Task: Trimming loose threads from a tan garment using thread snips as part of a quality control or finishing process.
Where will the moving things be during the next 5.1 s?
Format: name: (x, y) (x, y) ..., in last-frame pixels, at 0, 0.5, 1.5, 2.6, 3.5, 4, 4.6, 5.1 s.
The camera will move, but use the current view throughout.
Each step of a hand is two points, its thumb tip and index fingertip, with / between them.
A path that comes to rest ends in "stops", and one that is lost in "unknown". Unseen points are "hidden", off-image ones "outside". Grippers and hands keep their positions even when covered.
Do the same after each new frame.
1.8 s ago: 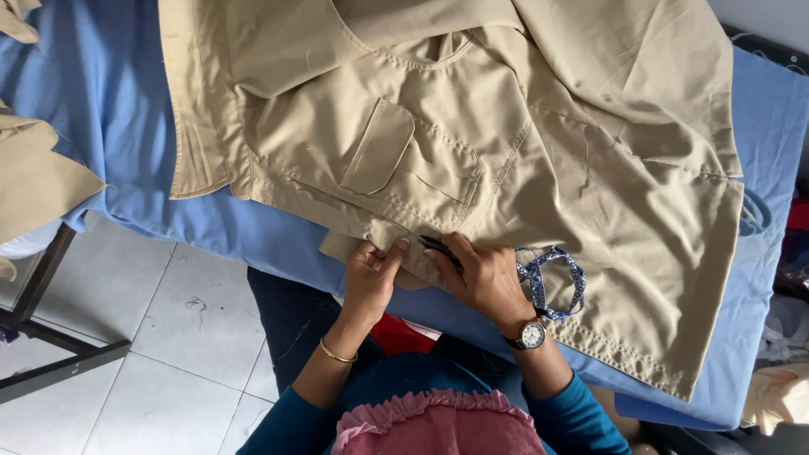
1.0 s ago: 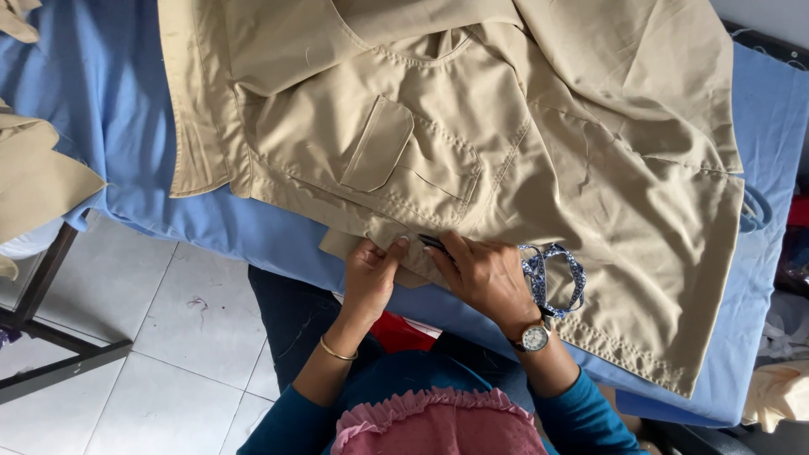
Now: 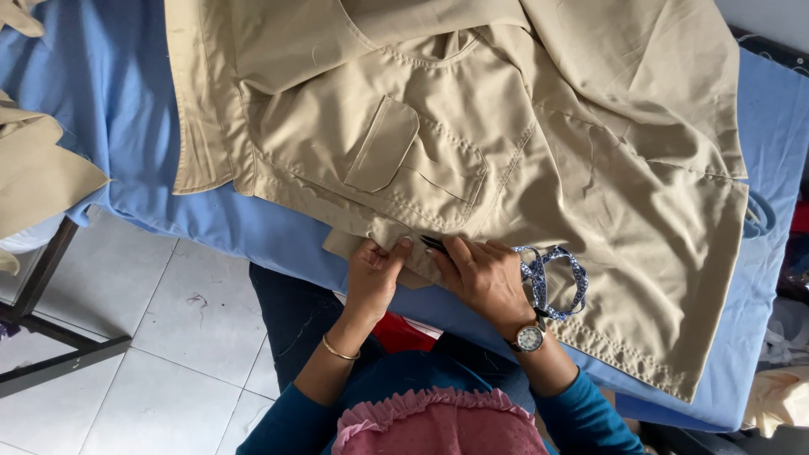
left hand: (412, 241)/(409, 239) (406, 246)/(403, 248) (415, 252)/(401, 248) (418, 241)/(404, 245) (412, 250)/(394, 256) (418, 243)/(403, 241) (410, 251)/(396, 243) (405, 250)/(397, 250)
right hand: (433, 251)/(447, 250) (442, 254)/(452, 248) (439, 256)/(449, 251) (436, 255)/(447, 249) (436, 253)/(447, 252) (437, 254)/(446, 252) (434, 248)/(449, 241) (421, 266)/(433, 257)

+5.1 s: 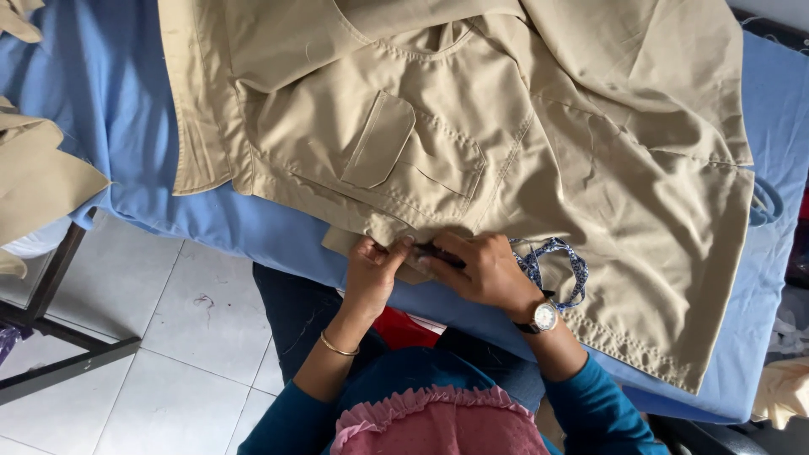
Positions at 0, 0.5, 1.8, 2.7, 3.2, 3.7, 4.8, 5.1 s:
tan shirt with flap pocket: (496, 120) (495, 123) (492, 121) (496, 141) (497, 164) (498, 188) stops
black thread snips with blue patterned cord: (437, 253) (624, 300) (622, 361) (740, 392) hidden hidden (410, 208) (432, 213)
left hand: (406, 245)/(398, 245) (395, 237)/(403, 249) (328, 246)/(326, 181) (206, 228)/(254, 226) (317, 281)/(330, 251) (404, 199)/(398, 191) (388, 183)/(383, 188) (396, 203)/(395, 191)
right hand: (420, 260)/(433, 251) (630, 277)/(613, 279) (602, 365)/(613, 339) (722, 400)/(740, 355) unknown

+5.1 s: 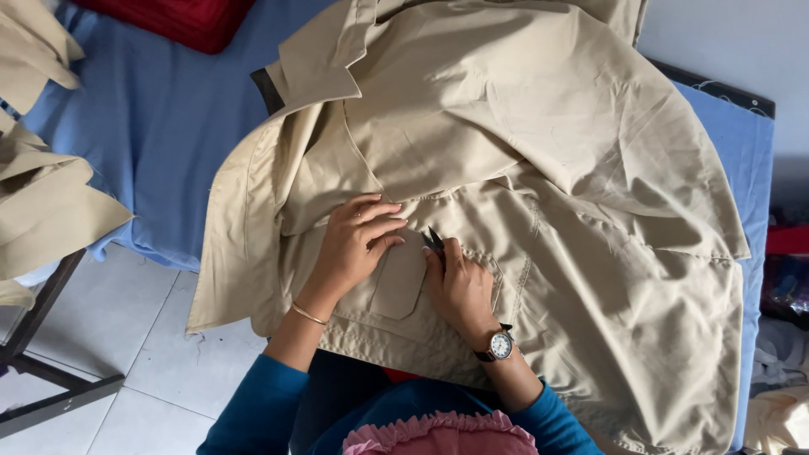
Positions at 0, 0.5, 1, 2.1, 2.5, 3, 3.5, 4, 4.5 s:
black thread snips with blue patterned cord: (436, 245) (431, 245) (418, 241) (415, 240) (414, 241) (411, 235) (454, 230) (489, 223) (486, 222)
left hand: (403, 236)/(403, 225) (410, 227)/(409, 222) (406, 227)/(404, 228) (407, 226)/(400, 231) (400, 220)/(395, 226) (400, 229)/(392, 236) (315, 385)/(314, 356) (350, 184)/(339, 179) (239, 239)/(228, 238)
right hand: (424, 255)/(442, 257) (422, 254)/(442, 259) (407, 252)/(430, 262) (407, 248)/(427, 258) (410, 251)/(429, 260) (407, 244)/(425, 258) (457, 229)/(458, 257) (480, 225)/(480, 242) (473, 225)/(471, 239)

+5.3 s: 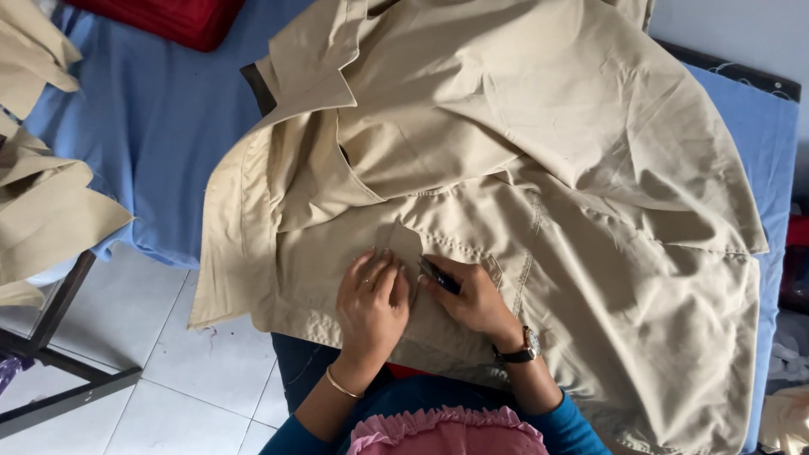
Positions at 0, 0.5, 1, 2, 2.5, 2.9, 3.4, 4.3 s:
black thread snips with blue patterned cord: (441, 277) (434, 283) (437, 285) (434, 252) (408, 242) (406, 242) (417, 252) (404, 275)
left hand: (405, 274)/(395, 257) (379, 266)/(376, 269) (379, 256)/(380, 236) (391, 232)/(390, 232) (391, 232)/(388, 233) (392, 233)/(389, 235) (353, 236)/(359, 239) (367, 255)/(369, 261)
right hand: (420, 276)/(412, 259) (416, 286)/(414, 264) (417, 290)/(419, 275) (425, 265)/(437, 254) (401, 257)/(417, 251) (398, 252)/(416, 251) (412, 260)/(422, 259) (399, 288)/(414, 281)

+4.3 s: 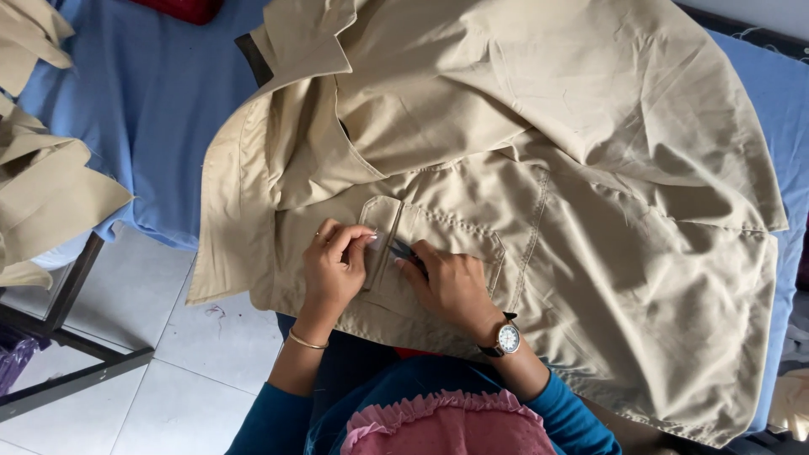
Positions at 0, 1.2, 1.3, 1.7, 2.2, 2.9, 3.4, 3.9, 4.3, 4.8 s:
black thread snips with blue patterned cord: (407, 253) (445, 263) (455, 253) (471, 257) (410, 299) (396, 296) (447, 333) (419, 297) (412, 300) (400, 305)
left hand: (370, 233)/(372, 238) (326, 384)/(318, 389) (326, 406)/(325, 381) (382, 303)/(381, 282) (365, 287)/(376, 291) (375, 293)/(375, 296) (364, 293)/(365, 295) (393, 303)/(384, 290) (381, 298)/(383, 297) (373, 306)/(374, 309)
right hand: (402, 266)/(417, 259) (440, 264)/(433, 274) (455, 252)/(441, 266) (470, 243)/(454, 255) (404, 310)/(417, 300) (396, 305)/(416, 308) (434, 343)/(431, 340) (415, 312)/(424, 299) (409, 312)/(425, 306) (404, 317)/(420, 316)

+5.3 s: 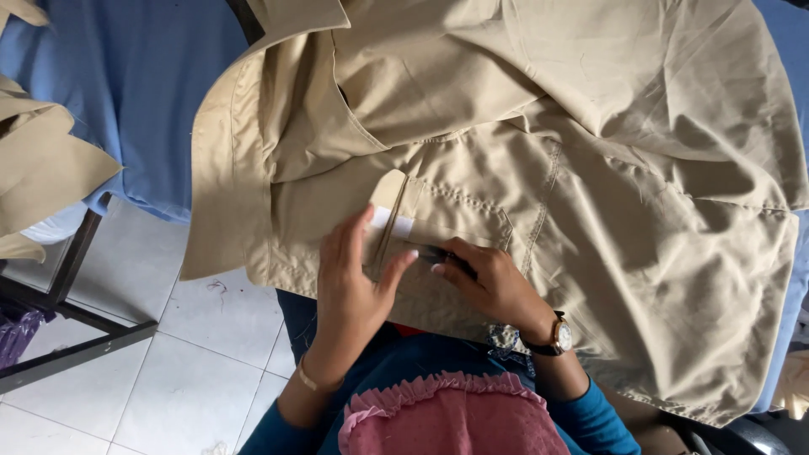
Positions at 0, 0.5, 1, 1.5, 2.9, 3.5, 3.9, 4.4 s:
black thread snips with blue patterned cord: (442, 257) (437, 220) (423, 219) (432, 215) (427, 217) (433, 216) (434, 228) (434, 226)
left hand: (411, 258)/(375, 216) (407, 243)/(390, 214) (404, 239)/(387, 224) (409, 243)/(389, 228) (396, 233)/(397, 229) (394, 233)/(396, 233) stops
right hand: (435, 273)/(429, 257) (428, 233)/(437, 213) (412, 224)/(419, 211) (418, 218)/(420, 210) (417, 223)/(419, 210) (418, 224)/(421, 206) (425, 240)/(428, 218) (425, 238)/(427, 216)

